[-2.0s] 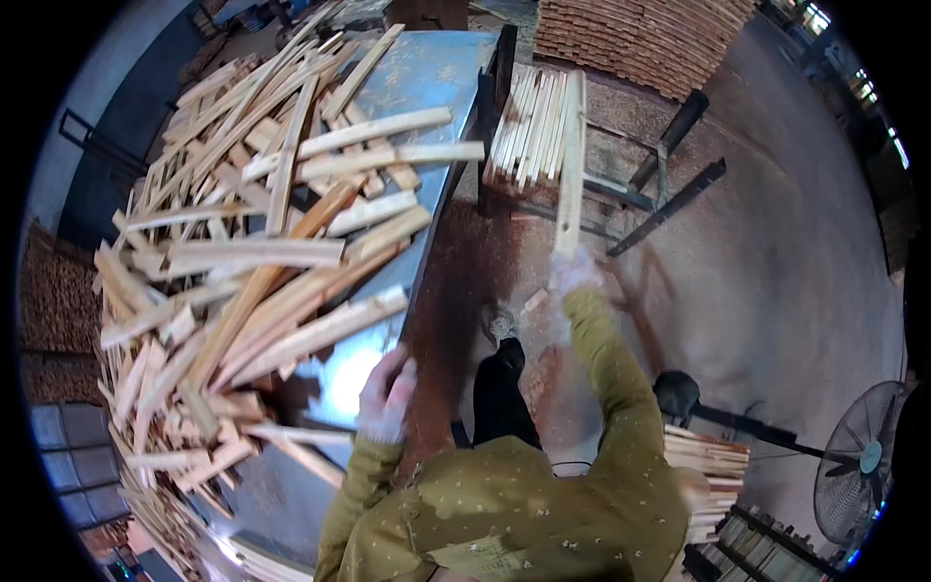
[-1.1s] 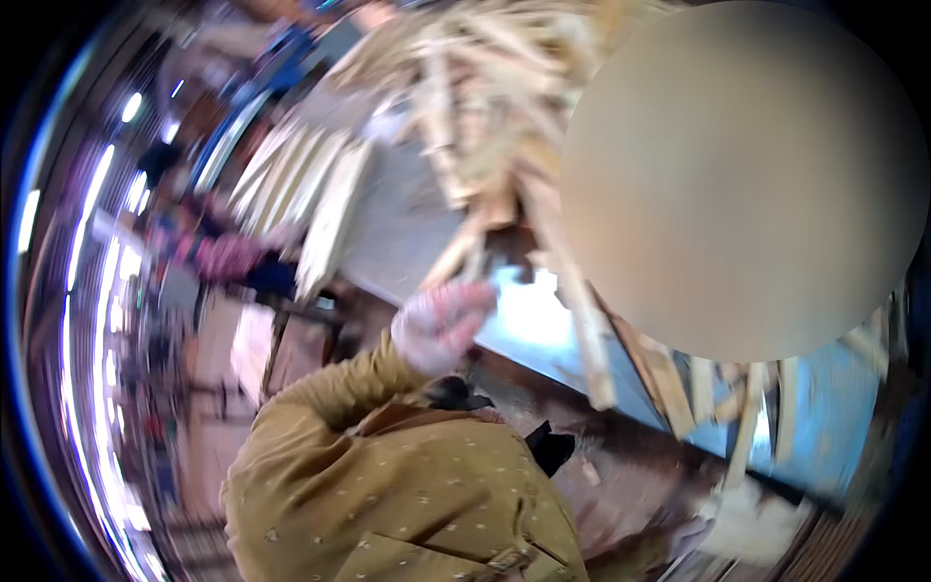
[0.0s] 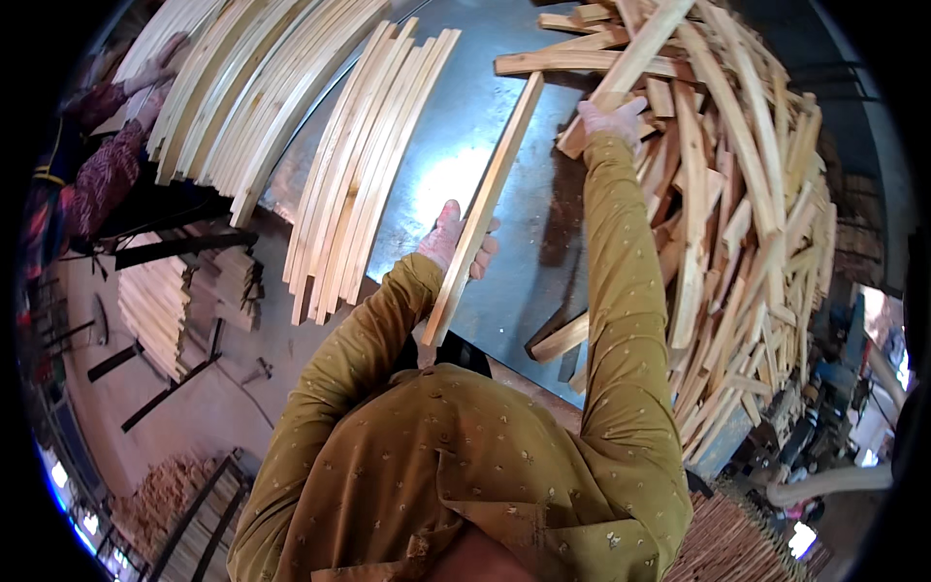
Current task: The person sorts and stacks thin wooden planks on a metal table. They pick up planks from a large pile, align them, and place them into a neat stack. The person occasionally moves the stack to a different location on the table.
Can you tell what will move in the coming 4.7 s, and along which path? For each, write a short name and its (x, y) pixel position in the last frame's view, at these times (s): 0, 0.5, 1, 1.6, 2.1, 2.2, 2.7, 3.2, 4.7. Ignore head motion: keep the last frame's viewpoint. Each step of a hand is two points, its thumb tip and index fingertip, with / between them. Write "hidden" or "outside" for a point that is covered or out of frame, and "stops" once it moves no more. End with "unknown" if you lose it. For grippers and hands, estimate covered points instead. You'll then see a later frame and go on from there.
long yellowish wooden plank: (484, 204) (434, 198) (320, 217) (289, 176) (316, 168) (322, 169) (316, 183) (159, 355) hidden
light wooden plank: (628, 70) (495, 202) (403, 208) (403, 208) (420, 198) (414, 191) hidden hidden hidden
reddish wooden plank: (596, 63) (596, 63) (574, 53) (428, 226) (387, 215) (372, 201) hidden hidden hidden
bundle of pale planks: (367, 167) (367, 167) (367, 167) (367, 167) (367, 167) (361, 182) (361, 175) (404, 174) (387, 168)
left hand: (447, 197)/(493, 227) (434, 248)/(442, 239) (284, 270)/(350, 260) (292, 231)/(284, 221) (306, 213)/(299, 198) (308, 213)/(304, 200) (304, 217)/(305, 205) (193, 377)/(196, 372) (312, 235)/(309, 205)
right hand: (581, 105)/(632, 102) (462, 300)/(478, 276) (581, 75)/(574, 47) (449, 154)/(504, 139) (418, 174)/(473, 153) (417, 157)/(445, 152) (426, 154)/(430, 141) (443, 165)/(458, 159) (434, 192)/(442, 188)

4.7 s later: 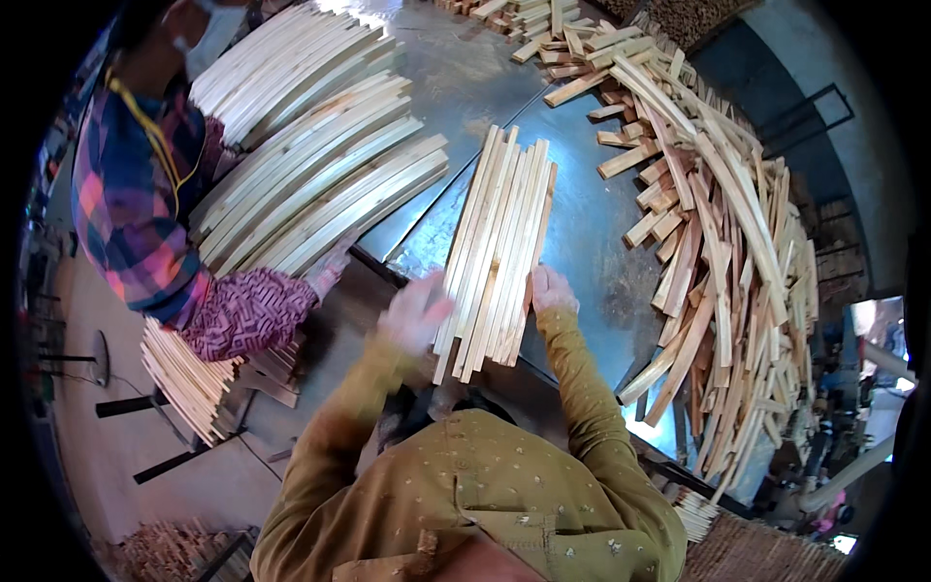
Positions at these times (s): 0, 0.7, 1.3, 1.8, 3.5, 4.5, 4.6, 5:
bundle of pale planks: (495, 250) (557, 179) (518, 213) (412, 180) (360, 154) stops
bundle of thin planks: hidden hidden hidden hidden (667, 223) (608, 274) (602, 275) (593, 290)
long pale wooden plank: hidden hidden hidden hidden (755, 205) (754, 259) (749, 251) (606, 287)
left hand: (447, 306)/(436, 277) (563, 148)/(530, 116) (501, 209)/(476, 193) (389, 177)/(375, 173) (663, 217)/(675, 238) (623, 256)/(626, 269) (618, 267)/(620, 278) (608, 282)/(604, 288)
right hand: (539, 274)/(540, 271) (592, 180)/(605, 158) (536, 247)/(556, 228) (415, 218)/(455, 200) (715, 231)/(718, 229) (755, 280)/(765, 271) (738, 276)/(753, 268) (696, 292)/(719, 282)

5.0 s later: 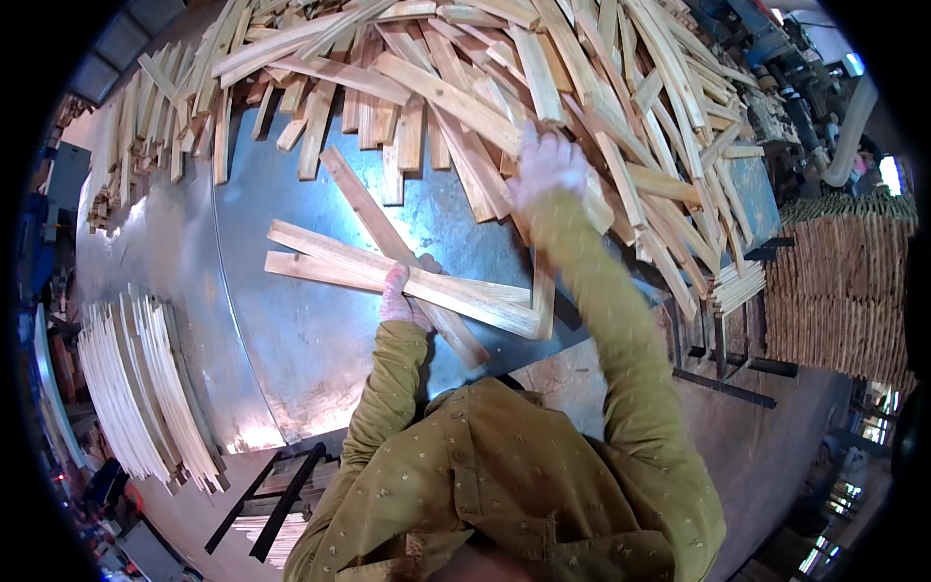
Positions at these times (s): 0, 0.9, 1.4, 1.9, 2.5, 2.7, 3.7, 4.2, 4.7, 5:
bundle of thin planks: (400, 279) (255, 324) (275, 298) (267, 301) (282, 339) (282, 339) (282, 339) (282, 339) (316, 318) (317, 323)
long pale wooden plank: (400, 274) (254, 325) hidden hidden hidden hidden hidden hidden hidden hidden
wide light wooden plank: (495, 128) (377, 224) (282, 290) hidden hidden hidden hidden hidden hidden hidden
narrow tan wooden plank: hidden hidden hidden (479, 94) (377, 298) (422, 265) (327, 299) (305, 316) hidden hidden
narrow tan wooden plank: hidden hidden hidden (455, 120) (447, 181) (429, 234) (340, 288) (315, 301) hidden hidden
pinkish wooden plank: hidden hidden hidden hidden (425, 148) (425, 148) (435, 102) (399, 222) (317, 322) (304, 324)
left hand: (397, 268)/(412, 260) (277, 333)/(274, 326) (317, 373)/(264, 363) (308, 384)/(257, 372) (400, 308)/(417, 298) (422, 301)/(431, 283) (359, 323)/(340, 317) (346, 340)/(308, 335) (315, 385)/(297, 386) (288, 338)/(268, 332)
right hand: (498, 175)/(517, 133) (384, 259)/(388, 206) (295, 328)/(305, 318) (466, 115)/(492, 83) (452, 307)/(468, 285) (441, 333)/(427, 309) (470, 146)/(472, 113) (418, 264)/(435, 235) (341, 357)/(360, 302) (311, 270)/(329, 237)

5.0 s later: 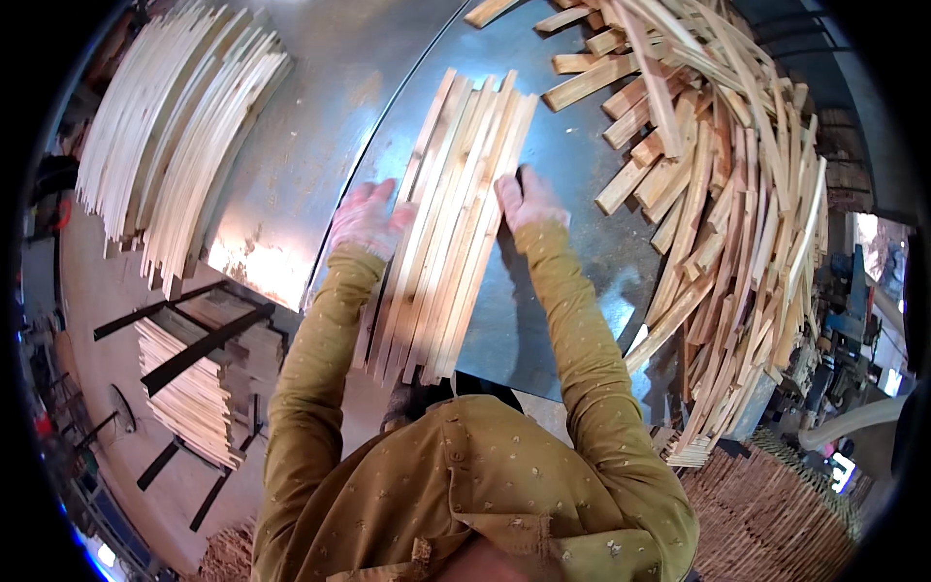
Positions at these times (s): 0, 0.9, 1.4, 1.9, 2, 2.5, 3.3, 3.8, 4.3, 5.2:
bundle of thin planks: (448, 226) outside (393, 212) (251, 180) (253, 169) stops
small bundle of planks: hidden hidden hidden hidden hidden (659, 161) (509, 205) (522, 238) (533, 229) (500, 214)
left hand: (415, 213)/(389, 185) outside (363, 229)/(349, 200) (270, 242)/(256, 218) (270, 249)/(260, 214) (535, 263)/(523, 225) (520, 247)/(501, 231) (520, 236)/(526, 244) (544, 255)/(536, 242) (510, 226)/(506, 222)
right hand: (502, 183)/(529, 170) outside (403, 238)/(457, 196) (315, 222)/(338, 192) (411, 206)/(429, 179) (623, 188)/(661, 182) (629, 231)/(652, 226) (630, 134)/(658, 125) (666, 118)/(687, 137) (635, 171)/(664, 166)

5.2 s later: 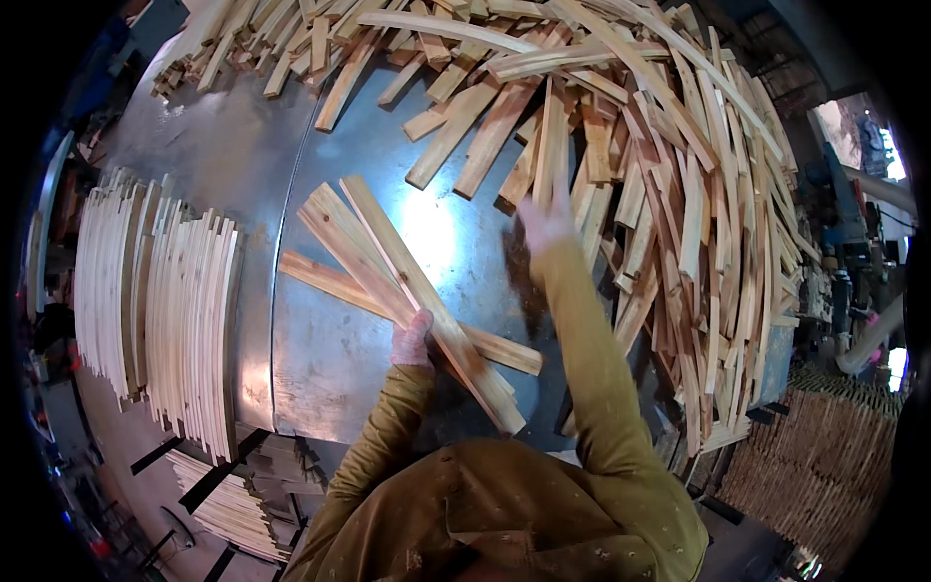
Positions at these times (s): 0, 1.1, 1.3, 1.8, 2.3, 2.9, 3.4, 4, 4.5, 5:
small bundle of planks: (412, 303) (332, 297) (344, 289) (341, 305) (352, 304) (321, 310) (309, 337) (246, 344) (244, 328) (244, 328)
golden wooden plank: (550, 153) (459, 278) (416, 272) (374, 285) (398, 298) (356, 313) (356, 313) (356, 313) (343, 329) (360, 313)
light tan wooden plank: hidden (554, 189) (554, 189) (554, 189) (554, 189) (554, 189) (554, 189) (554, 189) (554, 189) (513, 271)
left hand: (420, 313)/(423, 305) (340, 328)/(293, 300) (355, 328)/(296, 305) (382, 396)/(318, 357) (373, 396)/(313, 364) (347, 403)/(291, 370) (292, 390)/(324, 371) (283, 396)/(241, 377) (384, 369)/(336, 330) (379, 340)/(352, 325)
right hand: (525, 210)/(561, 185) (433, 401)/(454, 360) (378, 409)/(398, 370) (401, 358)/(418, 320) (394, 318)/(409, 287) (332, 347)/(356, 309) (325, 335)/(353, 296) (279, 366)/(296, 317) (411, 293)/(437, 252) (504, 319)/(498, 289)

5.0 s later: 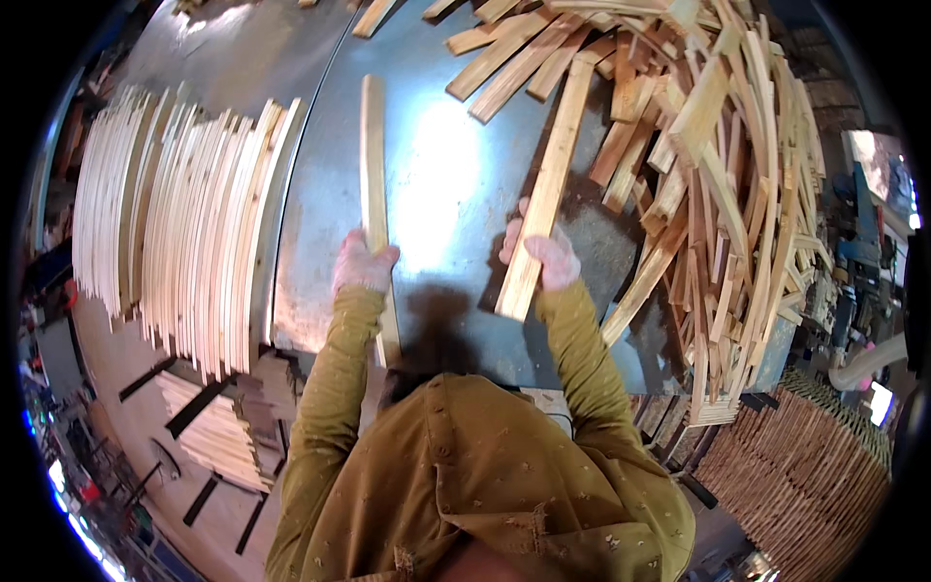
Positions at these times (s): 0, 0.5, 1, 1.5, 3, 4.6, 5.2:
small bundle of planks: (250, 233) (250, 233) (250, 233) (253, 221) (266, 255) stops
golden wooden plank: (377, 218) (395, 224) (388, 235) (388, 235) (240, 377) (233, 466) (205, 405)
light tan wooden plank: (547, 189) (411, 222) (399, 235) (399, 235) (237, 367) (226, 455) (200, 399)
left hand: (393, 250)/(365, 233) (408, 246)/(383, 231) (263, 296)/(223, 295) (257, 292)/(228, 281) (264, 398)/(241, 365) (278, 525)/(256, 498) (210, 400)/(212, 409)
right hand: (531, 237)/(527, 207) (403, 293)/(418, 271) (330, 103)/(330, 81) (286, 60)/(299, 66) (323, 410)/(285, 356) (168, 418)/(155, 428) (304, 422)/(295, 419)

